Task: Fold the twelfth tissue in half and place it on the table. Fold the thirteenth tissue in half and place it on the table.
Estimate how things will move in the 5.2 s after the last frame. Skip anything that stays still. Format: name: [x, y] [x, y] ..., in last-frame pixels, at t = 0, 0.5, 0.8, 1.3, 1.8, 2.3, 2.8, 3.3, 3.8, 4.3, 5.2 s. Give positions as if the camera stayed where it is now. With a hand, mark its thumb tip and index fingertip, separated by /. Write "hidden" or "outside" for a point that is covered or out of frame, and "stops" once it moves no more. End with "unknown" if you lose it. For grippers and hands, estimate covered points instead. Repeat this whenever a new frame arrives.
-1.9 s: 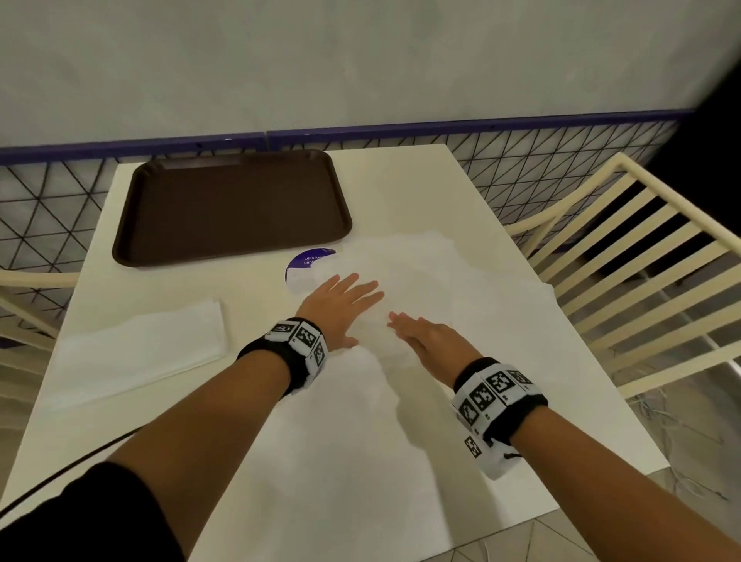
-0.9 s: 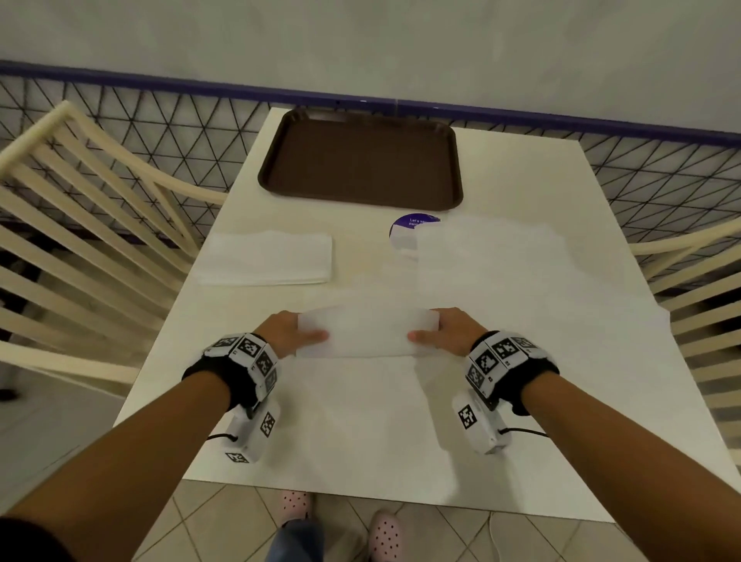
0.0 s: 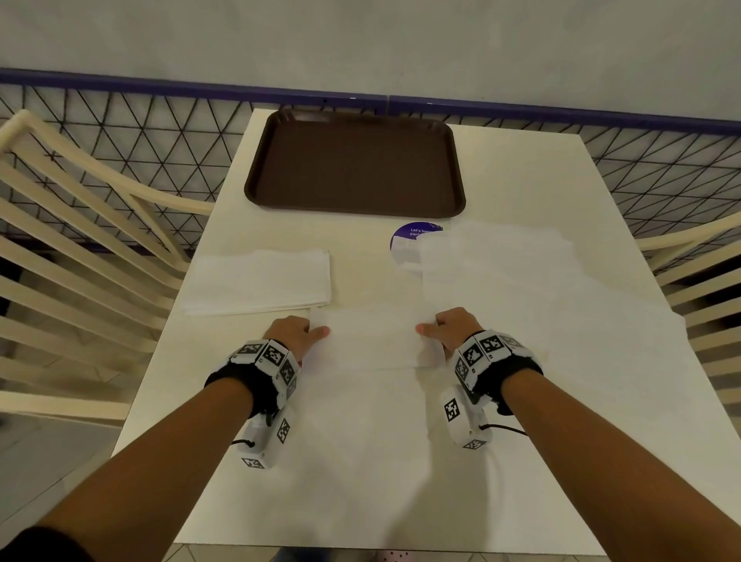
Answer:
white paper tissue: [373, 337] [378, 338] [379, 338] [376, 339] [373, 341] [376, 341] [378, 339] [365, 280] [249, 234] [262, 279] [256, 282]
left hand: [329, 326]/[309, 349] [348, 331]/[348, 315] [376, 356]/[345, 325] [377, 357]/[348, 320] [400, 376]/[396, 335] [328, 403]/[313, 393] [340, 361]/[352, 331] [328, 280]/[343, 250] [178, 266]/[209, 235] [207, 325]/[227, 297] [354, 304]/[358, 305]
right hand: [417, 327]/[442, 335] [417, 329]/[443, 332] [420, 329]/[435, 306] [387, 386]/[378, 351] [425, 385]/[421, 351] [428, 380]/[424, 369] [414, 366]/[425, 357] [415, 275]/[394, 262] [313, 236]/[290, 216] [316, 294]/[292, 274] [496, 330]/[505, 303]

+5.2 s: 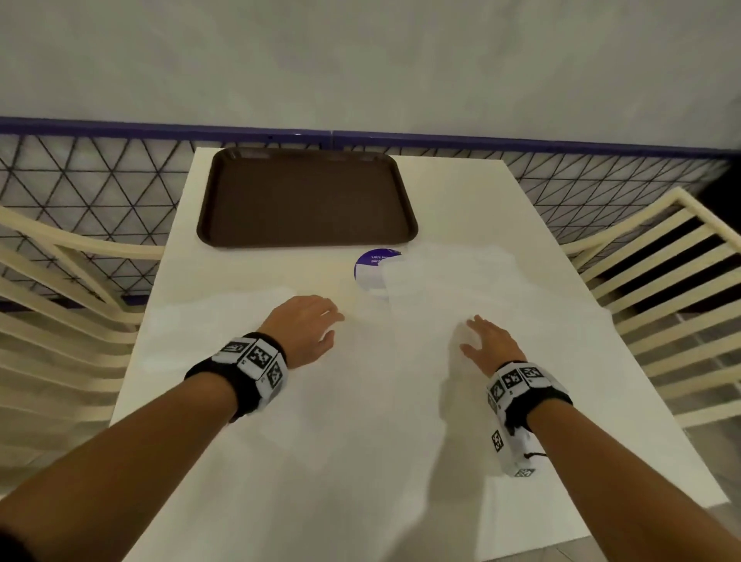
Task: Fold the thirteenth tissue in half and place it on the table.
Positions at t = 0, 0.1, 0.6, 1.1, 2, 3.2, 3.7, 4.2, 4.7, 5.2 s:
white paper tissue: [452, 304] [452, 304] [448, 295] [412, 324] [359, 376] [353, 370] [356, 377] stops
left hand: [330, 338]/[332, 337] [343, 344]/[350, 335] [391, 331]/[399, 304] [377, 363]/[379, 358] [311, 384]/[299, 403] [316, 375]/[333, 344] [361, 391]/[329, 365] [363, 389]/[329, 365] [396, 415]/[388, 388] [328, 433]/[317, 408]
right hand: [463, 344]/[466, 317] [461, 345]/[463, 320] [470, 316]/[466, 319] [436, 392]/[421, 361] [413, 368]/[415, 369] [403, 360]/[428, 362] [403, 358]/[408, 328] [393, 416]/[382, 383] [410, 399]/[404, 387] [405, 399]/[409, 387]

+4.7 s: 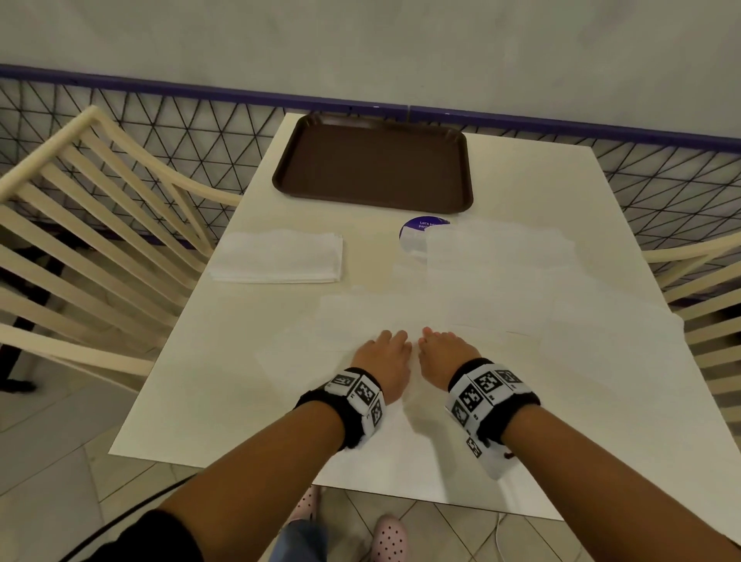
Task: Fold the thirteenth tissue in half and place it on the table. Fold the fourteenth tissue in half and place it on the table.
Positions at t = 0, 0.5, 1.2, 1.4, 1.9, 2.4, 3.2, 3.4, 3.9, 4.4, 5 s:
white paper tissue: [382, 321] [383, 320] [384, 314] [393, 303] [334, 210] [280, 226] [281, 258] stops
left hand: [408, 359]/[407, 337] [343, 357]/[340, 338] [351, 334]/[360, 327] [349, 316]/[362, 310] [279, 198]/[299, 196] [215, 228]/[251, 210] [235, 293]/[247, 283] [243, 284]/[235, 294] [389, 295]/[394, 284] [451, 311]/[458, 288] [459, 274]/[467, 272]
right hand: [425, 349]/[424, 341] [420, 348]/[428, 341] [425, 330]/[420, 338] [438, 313]/[437, 327] [373, 197]/[366, 200] [326, 227]/[306, 216] [320, 272]/[307, 258] [316, 280]/[317, 265] [489, 323]/[487, 298] [498, 314]/[498, 321] [499, 298]/[497, 280]

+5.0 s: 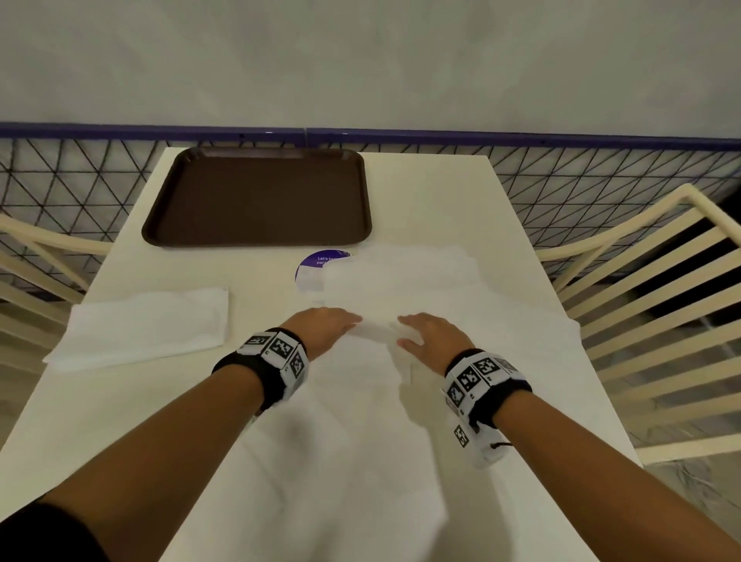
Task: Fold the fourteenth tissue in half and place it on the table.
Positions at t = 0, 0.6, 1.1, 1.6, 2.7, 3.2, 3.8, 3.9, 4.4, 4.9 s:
white paper tissue: [388, 304] [298, 369] [277, 396] [280, 379] [284, 376] [280, 384] [279, 383] [280, 382] [279, 376] [287, 366]
left hand: [352, 319]/[364, 312] [242, 404]/[247, 401] [220, 409]/[214, 418] [229, 374]/[211, 392] [280, 399]/[256, 366] [283, 404]/[259, 367] [286, 435]/[287, 396] [260, 435]/[261, 404] [234, 415]/[251, 374] [229, 391]/[257, 367]
right hand: [397, 338]/[397, 315] [346, 388]/[350, 396] [334, 399]/[352, 400] [338, 372]/[355, 381] [335, 376]/[348, 346] [305, 432]/[311, 399] [344, 411]/[355, 411] [337, 403]/[353, 403] [307, 409]/[328, 387] [321, 386]/[322, 372]

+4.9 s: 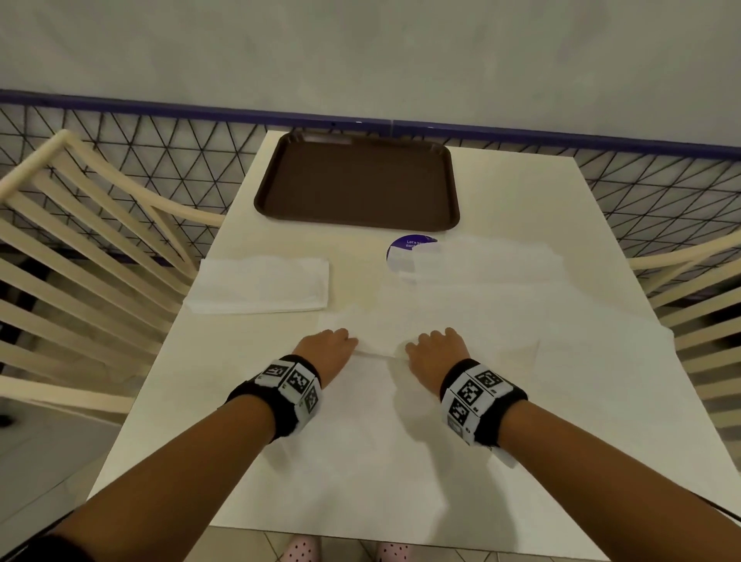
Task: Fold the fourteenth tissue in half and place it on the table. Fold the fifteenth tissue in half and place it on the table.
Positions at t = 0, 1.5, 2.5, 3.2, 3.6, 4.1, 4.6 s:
white paper tissue: [384, 334] [260, 284] stops
white paper tissue: hidden hidden [442, 306] [445, 304] [445, 303] [448, 300] [438, 268]
left hand: [335, 348]/[355, 332] [231, 306]/[236, 281] [426, 331]/[436, 307] [434, 312]/[427, 316] [444, 339]/[442, 318] [444, 311]/[442, 312] [421, 283]/[426, 279]
right hand: [417, 356]/[413, 345] [330, 309]/[329, 286] [457, 335]/[454, 326] [456, 338]/[452, 318] [458, 364]/[459, 348] [455, 324]/[451, 308] [450, 288]/[444, 284]

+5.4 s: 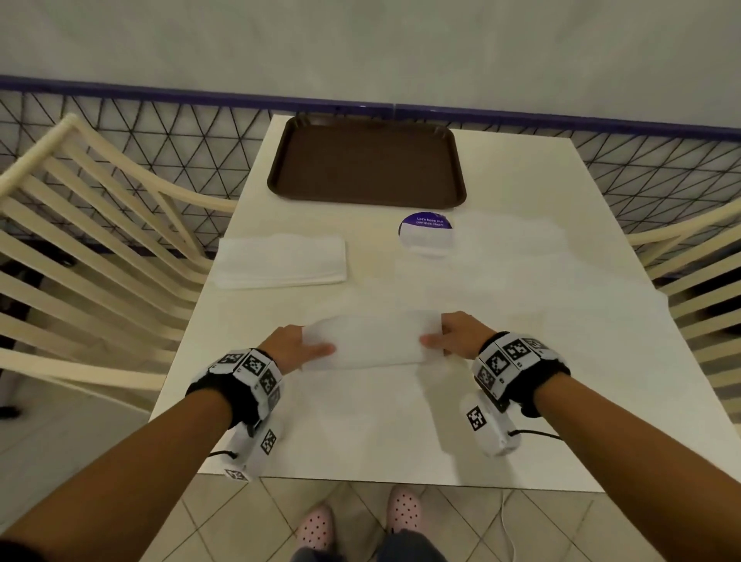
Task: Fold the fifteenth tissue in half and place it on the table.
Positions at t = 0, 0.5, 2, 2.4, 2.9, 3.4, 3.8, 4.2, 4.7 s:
white paper tissue: [373, 340] [371, 328] [373, 326] [368, 327] [367, 330] [370, 329] [374, 326] [374, 318] [363, 278]
left hand: [333, 345]/[320, 351] [325, 319]/[306, 337] [376, 340]/[346, 313] [376, 341]/[346, 312] [382, 352]/[370, 316] [342, 378]/[328, 378] [330, 350]/[341, 325] [348, 351]/[347, 331] [312, 282]/[328, 275]
right hand: [420, 338]/[427, 341] [419, 321]/[435, 328] [414, 314]/[422, 325] [379, 366]/[377, 337] [419, 365]/[415, 342] [409, 351]/[420, 348] [393, 353]/[403, 336] [395, 344]/[392, 347] [411, 260]/[403, 263]

